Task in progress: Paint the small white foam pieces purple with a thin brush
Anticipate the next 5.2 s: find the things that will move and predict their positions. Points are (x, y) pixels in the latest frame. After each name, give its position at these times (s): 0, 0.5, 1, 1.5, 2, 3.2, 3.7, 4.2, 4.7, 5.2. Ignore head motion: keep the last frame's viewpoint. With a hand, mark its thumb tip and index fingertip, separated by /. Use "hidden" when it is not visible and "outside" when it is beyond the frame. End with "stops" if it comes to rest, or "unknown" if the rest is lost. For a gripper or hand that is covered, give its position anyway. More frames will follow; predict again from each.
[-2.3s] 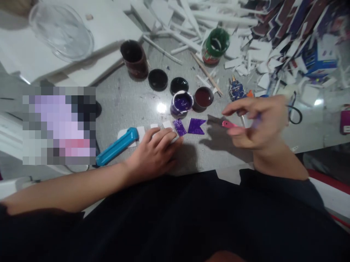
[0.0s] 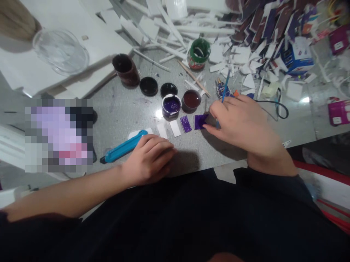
thin blue paintbrush: (226, 87) (275, 62) (254, 97) (200, 91) (187, 93) (190, 91) (190, 98) (228, 86) (216, 109) (211, 114)
left hand: (168, 159)/(178, 152) (169, 159)/(179, 145) stops
right hand: (204, 122)/(211, 117) (279, 101)/(250, 84) (212, 101)/(197, 108) (181, 91)/(183, 105) (175, 93)/(177, 103) (179, 94)/(177, 101) (177, 99)/(177, 104) (195, 100)/(193, 97) (214, 110)/(207, 114) (204, 115)/(198, 119)

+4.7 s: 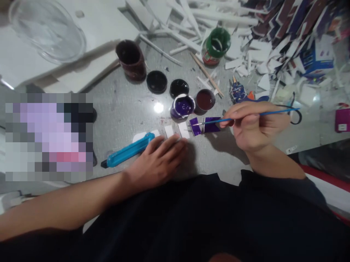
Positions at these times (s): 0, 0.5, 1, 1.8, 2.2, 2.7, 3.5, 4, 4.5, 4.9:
thin blue paintbrush: (241, 117) (231, 120) (226, 120) (224, 121) (223, 121) (227, 122) (223, 125) (224, 126) (235, 126) (228, 127)
right hand: (241, 119)/(227, 121) (224, 122)/(213, 123) (214, 123)/(208, 121) (211, 122)/(206, 120) (212, 123)/(207, 123) (215, 123)/(210, 126) (209, 129)/(205, 128) (210, 129)/(207, 130) (217, 128)/(216, 128) (213, 129)/(210, 132)

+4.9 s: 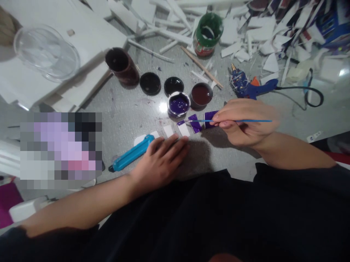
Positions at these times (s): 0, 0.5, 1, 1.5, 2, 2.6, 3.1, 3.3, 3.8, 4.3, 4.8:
thin blue paintbrush: (226, 121) (226, 121) (227, 123) (221, 124) (224, 121) (224, 123) (222, 122) (225, 122) (225, 123) (222, 123) (235, 118)
right hand: (211, 125)/(207, 128) (211, 125)/(209, 127) (211, 129)/(208, 129) (205, 130)/(202, 131) (209, 127)/(210, 128) (210, 129)/(207, 130) (206, 128)/(206, 129) (210, 126)/(209, 128) (210, 126)/(209, 129) (207, 126)/(206, 129) (220, 117)/(215, 122)

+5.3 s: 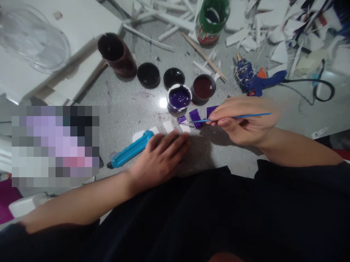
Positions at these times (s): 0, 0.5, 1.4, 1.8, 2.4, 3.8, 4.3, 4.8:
thin blue paintbrush: (225, 119) (229, 119) (225, 123) (230, 120) (231, 121) (230, 121) (229, 121) (237, 120)
right hand: (210, 123)/(205, 124) (212, 124)/(211, 127) (209, 129)/(208, 129) (207, 132)/(212, 126) (212, 127)/(211, 129) (216, 127)/(210, 126) (214, 125)/(210, 126) (226, 122)/(214, 124)

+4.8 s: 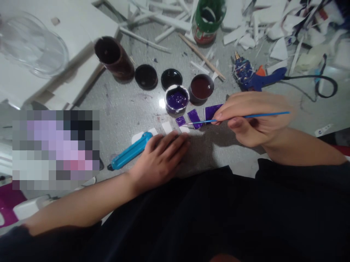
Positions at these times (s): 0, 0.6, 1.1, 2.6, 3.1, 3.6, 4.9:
thin blue paintbrush: (235, 119) (226, 121) (237, 118) (227, 126) (232, 124) (232, 125) (236, 125)
right hand: (224, 122)/(212, 124) (217, 126)/(208, 127) (227, 120)/(215, 126) (216, 131)/(208, 130) (219, 127)/(213, 128) (221, 129)/(213, 130) (221, 128)/(216, 130)

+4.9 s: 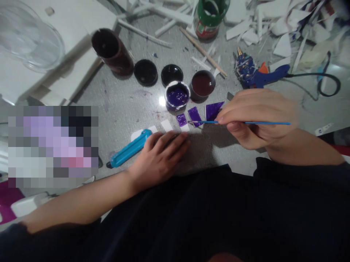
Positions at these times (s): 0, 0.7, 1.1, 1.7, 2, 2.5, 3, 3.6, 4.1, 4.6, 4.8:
thin blue paintbrush: (238, 123) (229, 122) (232, 121) (235, 120) (232, 120) (234, 121) (228, 123) (232, 121) (234, 119) (232, 117) (237, 115)
right hand: (222, 125)/(217, 128) (216, 128)/(209, 129) (221, 123)/(213, 126) (224, 122)/(214, 125) (219, 125)/(211, 126) (222, 124)/(212, 127) (215, 128)/(210, 128) (217, 126)/(212, 127) (218, 121)/(215, 124) (215, 119)/(213, 122) (220, 116)/(216, 121)

